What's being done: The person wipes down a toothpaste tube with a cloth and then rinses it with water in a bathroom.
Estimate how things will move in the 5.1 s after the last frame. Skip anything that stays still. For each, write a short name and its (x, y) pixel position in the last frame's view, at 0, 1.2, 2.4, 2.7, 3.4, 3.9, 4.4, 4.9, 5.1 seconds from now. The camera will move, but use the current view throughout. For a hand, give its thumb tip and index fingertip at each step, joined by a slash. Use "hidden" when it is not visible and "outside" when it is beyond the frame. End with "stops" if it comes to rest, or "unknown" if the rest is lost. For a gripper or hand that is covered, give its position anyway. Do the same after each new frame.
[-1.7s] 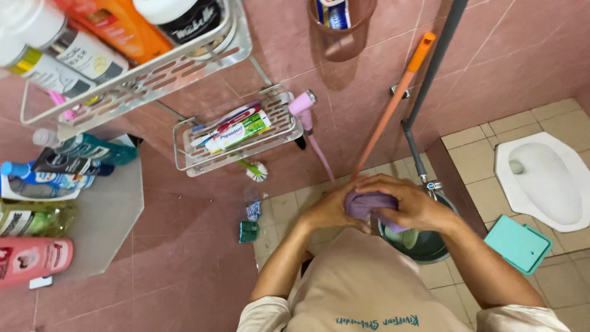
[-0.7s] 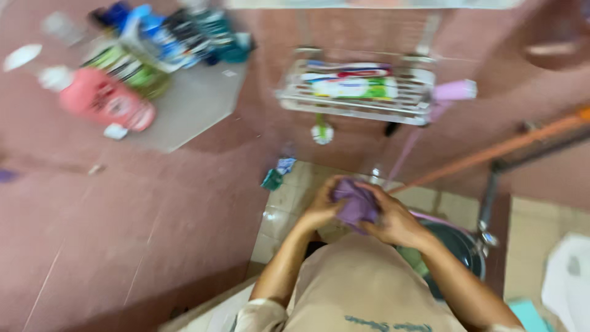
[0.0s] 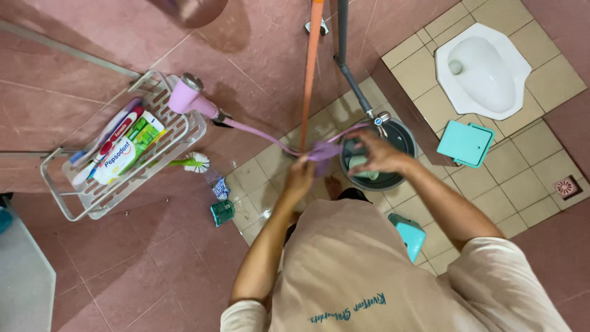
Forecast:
purple cloth: (323, 156) (358, 121) stops
white and green Pepsodent toothpaste tube: (129, 148) (129, 148) (106, 214) (202, 191) (212, 202) (222, 216) (219, 216) (220, 218) (218, 222)
pink bidet sprayer with hose: (187, 96) (187, 96) (244, 185) (253, 227) (266, 262) (273, 296) (277, 293) (278, 281) (279, 281)
left hand: (311, 159)/(313, 152) (268, 172)/(271, 167) (95, 208)/(68, 199) (188, 187)/(190, 176) (212, 200)/(212, 191) (222, 211)/(220, 200) (209, 209)/(225, 200) (228, 215)/(214, 204) (215, 212)/(215, 204)
right hand: (348, 169)/(346, 146) (335, 130)/(329, 120) (236, 195)/(247, 186) (247, 237)/(261, 227) (261, 268)/(270, 261) (267, 297)/(278, 291) (270, 298)/(279, 292) (271, 289)/(280, 284) (271, 289)/(279, 283)

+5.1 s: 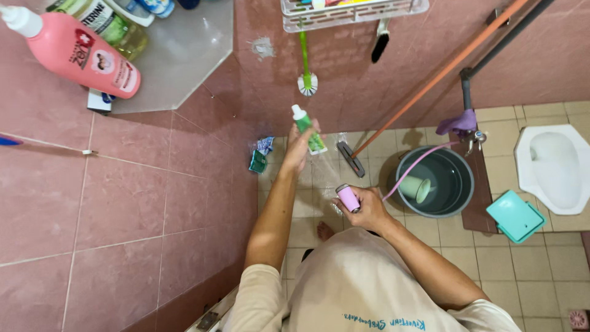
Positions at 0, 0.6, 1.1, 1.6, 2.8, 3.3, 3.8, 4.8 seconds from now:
purple cloth: (458, 123) (458, 123) (458, 123) (458, 123) (458, 123) (458, 123) (458, 123) (437, 131)
white and green Pepsodent toothpaste tube: (309, 131) (306, 137) (312, 124) (312, 128) (298, 132) (307, 143) (319, 142) (336, 125)
pink bidet sprayer with hose: (348, 198) (354, 192) (353, 199) (352, 197) (418, 97) outside outside outside
left hand: (314, 121)/(312, 118) (306, 115)/(304, 113) (315, 118)/(315, 114) (316, 127)/(307, 114) (300, 114)/(300, 116) (316, 145)/(307, 129) (325, 135)/(323, 130) (329, 116)/(344, 121)
right hand: (335, 202)/(344, 202) (339, 195)/(347, 196) (339, 202)/(346, 203) (339, 202)/(344, 201) (405, 106)/(403, 97) outside (393, 132)/(393, 124) (461, 122)/(454, 124)

